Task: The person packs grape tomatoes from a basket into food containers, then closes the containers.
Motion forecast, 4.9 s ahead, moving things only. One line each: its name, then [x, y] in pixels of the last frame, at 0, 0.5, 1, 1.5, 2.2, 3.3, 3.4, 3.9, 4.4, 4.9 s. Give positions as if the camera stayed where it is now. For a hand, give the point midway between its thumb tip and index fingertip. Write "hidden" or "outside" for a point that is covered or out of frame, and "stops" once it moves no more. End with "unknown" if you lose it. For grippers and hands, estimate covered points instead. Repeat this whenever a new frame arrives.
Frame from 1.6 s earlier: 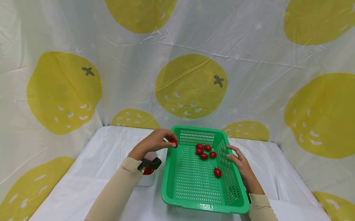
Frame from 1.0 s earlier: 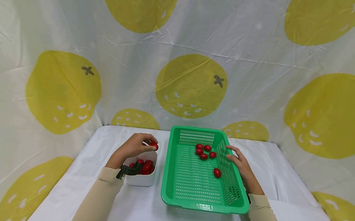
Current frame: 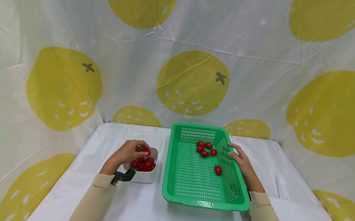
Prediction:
left hand: [152, 153] [151, 154] [152, 153] [160, 150] [186, 141] [224, 148] [225, 150] [228, 158] [226, 162] [225, 168]

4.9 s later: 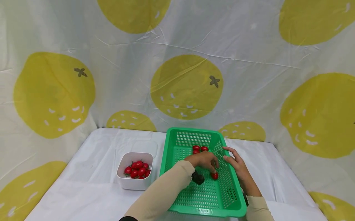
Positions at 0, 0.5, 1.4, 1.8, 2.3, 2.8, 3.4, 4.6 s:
red grape tomato: [214, 176] [216, 176] [215, 176] [216, 173] [217, 169] [217, 166] [217, 157] [165, 146]
left hand: [221, 172] [220, 175] [219, 177] [220, 174] [220, 171] [221, 167] [222, 158] [170, 148]

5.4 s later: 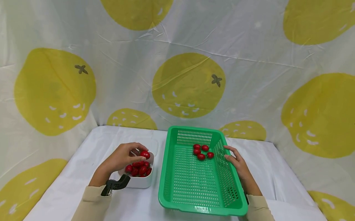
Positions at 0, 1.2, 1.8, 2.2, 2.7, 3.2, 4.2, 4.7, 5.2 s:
red grape tomato: [145, 155] [147, 165] [146, 164] [146, 164] hidden hidden hidden hidden hidden
left hand: [150, 156] [147, 171] [148, 168] [152, 161] [171, 147] [192, 132] [211, 138] [210, 144] [210, 150]

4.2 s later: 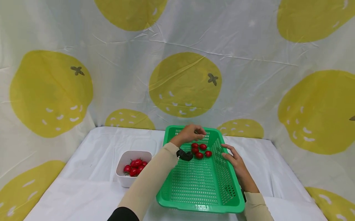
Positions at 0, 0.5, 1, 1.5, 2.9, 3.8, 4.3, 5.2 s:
red grape tomato: [199, 156] [199, 156] [199, 156] [199, 156] [203, 161] [203, 163] [203, 163] [204, 156]
left hand: [209, 136] [208, 143] [208, 149] [208, 152] [209, 161] [208, 164] [209, 164] [209, 157]

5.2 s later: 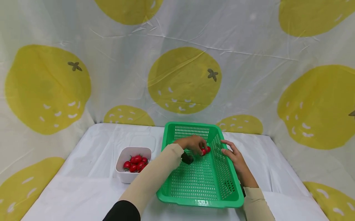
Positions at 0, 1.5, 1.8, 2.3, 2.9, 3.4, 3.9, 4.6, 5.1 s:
red grape tomato: [203, 152] [162, 138] [151, 139] [137, 146] [131, 153] [129, 155] [127, 165] stops
left hand: [208, 153] [168, 139] [156, 140] [142, 148] [135, 155] [133, 156] [132, 157] [132, 157] [137, 153]

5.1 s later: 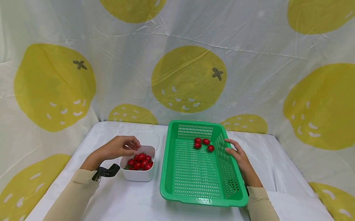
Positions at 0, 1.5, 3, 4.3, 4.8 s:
left hand: [140, 151] [179, 132] [207, 133] [205, 143] [204, 148]

